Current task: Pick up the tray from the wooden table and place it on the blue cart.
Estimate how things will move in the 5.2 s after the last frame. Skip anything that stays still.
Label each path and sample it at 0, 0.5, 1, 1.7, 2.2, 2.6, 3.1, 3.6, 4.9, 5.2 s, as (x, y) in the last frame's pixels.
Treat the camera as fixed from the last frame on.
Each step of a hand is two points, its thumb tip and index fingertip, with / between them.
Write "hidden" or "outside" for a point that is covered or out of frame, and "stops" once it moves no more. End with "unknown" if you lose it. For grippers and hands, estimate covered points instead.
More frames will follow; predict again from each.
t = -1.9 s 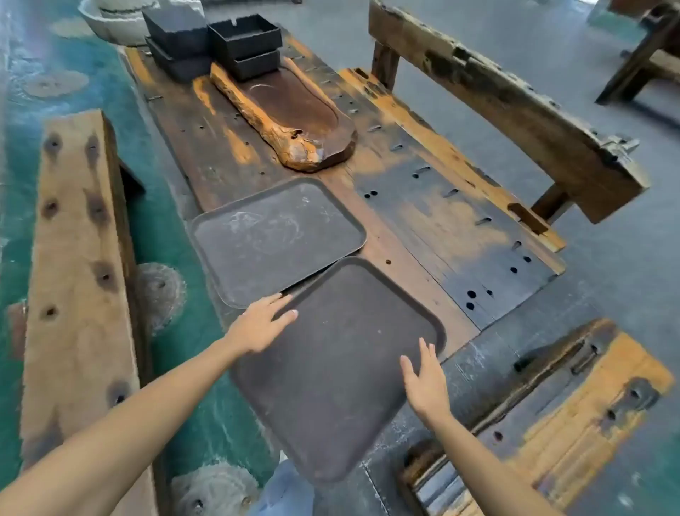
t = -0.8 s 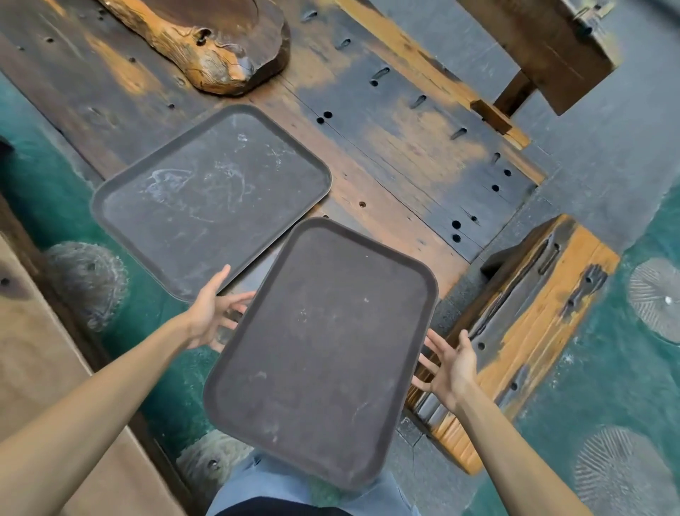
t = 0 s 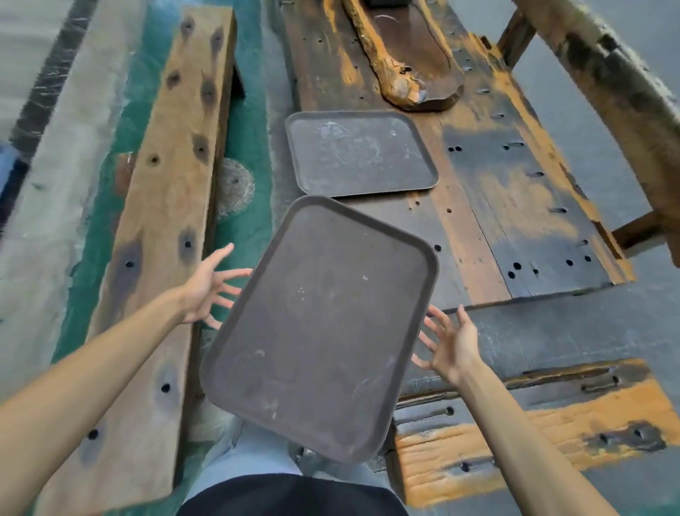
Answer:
dark brown plastic tray: (324, 322) (177, 408) outside outside outside outside outside outside outside outside
left hand: (232, 247)/(256, 274) outside/(32, 419) outside outside outside outside outside outside outside outside
right hand: (456, 305)/(422, 309) (305, 327)/(273, 340) outside outside outside outside outside outside outside outside

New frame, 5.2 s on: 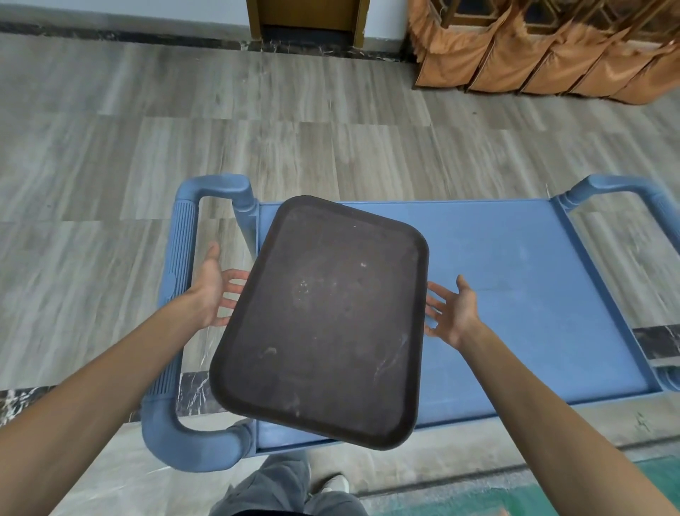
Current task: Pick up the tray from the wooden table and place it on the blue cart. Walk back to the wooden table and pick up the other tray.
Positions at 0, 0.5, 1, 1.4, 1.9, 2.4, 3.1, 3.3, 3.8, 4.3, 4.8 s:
dark brown plastic tray: (326, 315) (329, 308) (341, 290) (341, 290) (341, 290) hidden hidden hidden hidden hidden hidden
left hand: (216, 244)/(254, 281) (271, 291)/(261, 273) (263, 402)/(247, 332) outside outside outside unknown
right hand: (457, 276)/(422, 285) (429, 296)/(434, 291) (367, 379)/(390, 319) (78, 454)/(111, 349) outside outside unknown

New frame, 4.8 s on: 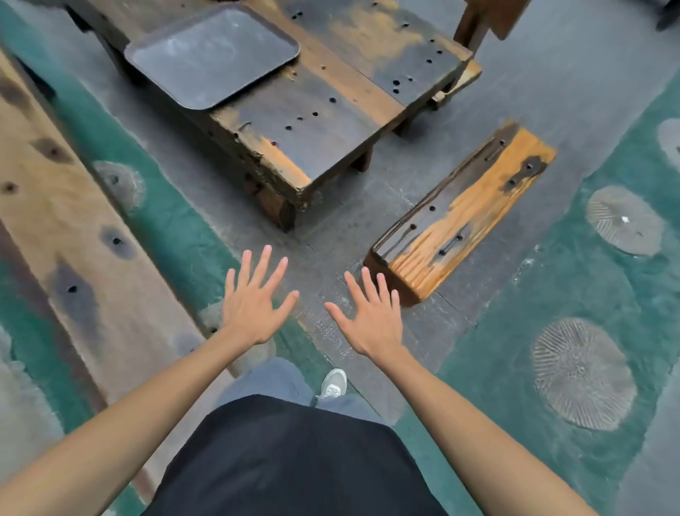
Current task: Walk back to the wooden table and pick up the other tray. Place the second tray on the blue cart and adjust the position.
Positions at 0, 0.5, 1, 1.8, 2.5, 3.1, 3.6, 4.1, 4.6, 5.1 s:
gray plastic tray with white scuffs: (212, 53) (212, 53) (212, 53) (212, 53) (216, 55) (220, 63) (250, 122) (275, 232) (303, 365) outside
left hand: (294, 291)/(282, 259) (207, 205)/(190, 190) (156, 132)/(141, 122) outside/(158, 5) outside/(184, 7) outside/(205, 10) (267, 16)/(265, 60) (337, 127)/(321, 169) (422, 280)/(384, 312) outside
right hand: (330, 302)/(350, 272) (254, 197)/(266, 177) (206, 121)/(219, 107) (238, 41)/(255, 51) (274, 48)/(272, 61) (274, 73)/(261, 84) (268, 166)/(266, 165) (233, 324)/(249, 306) outside/(233, 481) outside

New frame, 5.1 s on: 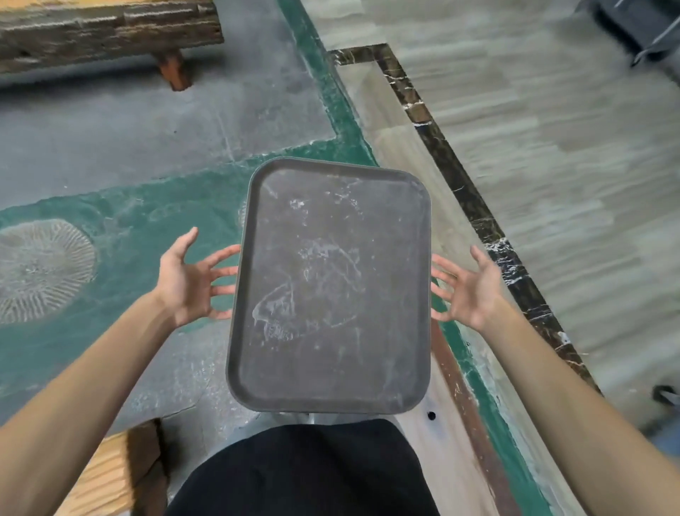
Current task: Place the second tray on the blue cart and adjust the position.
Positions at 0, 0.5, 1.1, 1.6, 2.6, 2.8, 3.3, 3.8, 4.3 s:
gray plastic tray with white scuffs: (333, 282) (430, 203) (542, 213) (649, 275) outside outside outside outside outside
left hand: (196, 231)/(243, 250) (370, 115)/(383, 148) (539, 112)/(529, 147) (679, 179)/(659, 208) outside outside outside outside outside
right hand: (468, 246)/(426, 258) (553, 213)/(514, 218) (667, 269)/(625, 263) outside outside outside outside outside outside

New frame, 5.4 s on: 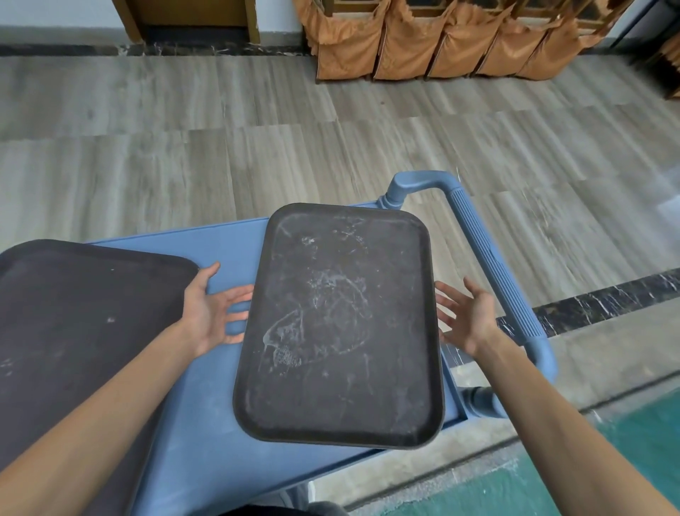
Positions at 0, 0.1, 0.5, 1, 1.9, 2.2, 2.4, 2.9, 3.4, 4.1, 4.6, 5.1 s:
dark brown plastic tray: (64, 367) (64, 367) (64, 367) (64, 367) (65, 400) (66, 401) (71, 403) (98, 384) (90, 378) (94, 381) (89, 379) (75, 378)
left hand: (222, 267)/(260, 292) (220, 267)/(262, 290) (190, 314)/(246, 320) outside/(72, 404) outside outside outside outside outside/(32, 508) outside outside (178, 481)/(178, 439)
right hand: (460, 281)/(431, 286) (461, 283)/(431, 286) (461, 310)/(431, 301) (341, 332)/(305, 332) (197, 333)/(187, 336) (194, 332)/(188, 332) (199, 319)/(184, 320) (195, 291)/(170, 302) outside/(74, 460) outside outside (326, 424)/(327, 391)

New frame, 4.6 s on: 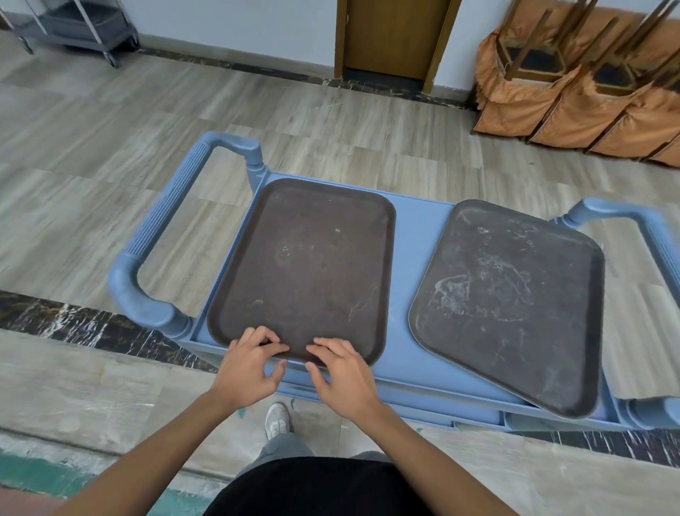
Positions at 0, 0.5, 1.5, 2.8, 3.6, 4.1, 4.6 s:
gray plastic tray with white scuffs: (512, 298) (512, 298) (506, 296) (504, 290) (510, 309) (511, 316) (534, 338)
left hand: (284, 363)/(286, 350) (386, 334)/(384, 313) (450, 231)/(445, 243) (464, 314)/(459, 295) (476, 405)/(484, 392) (475, 419)/(481, 393) (441, 319)/(451, 267)
right hand: (311, 361)/(310, 345) (494, 353)/(496, 333) (612, 300)/(616, 288) (549, 338)/(553, 306) (529, 420)/(501, 388) (527, 432)/(504, 395) (546, 303)/(558, 260)

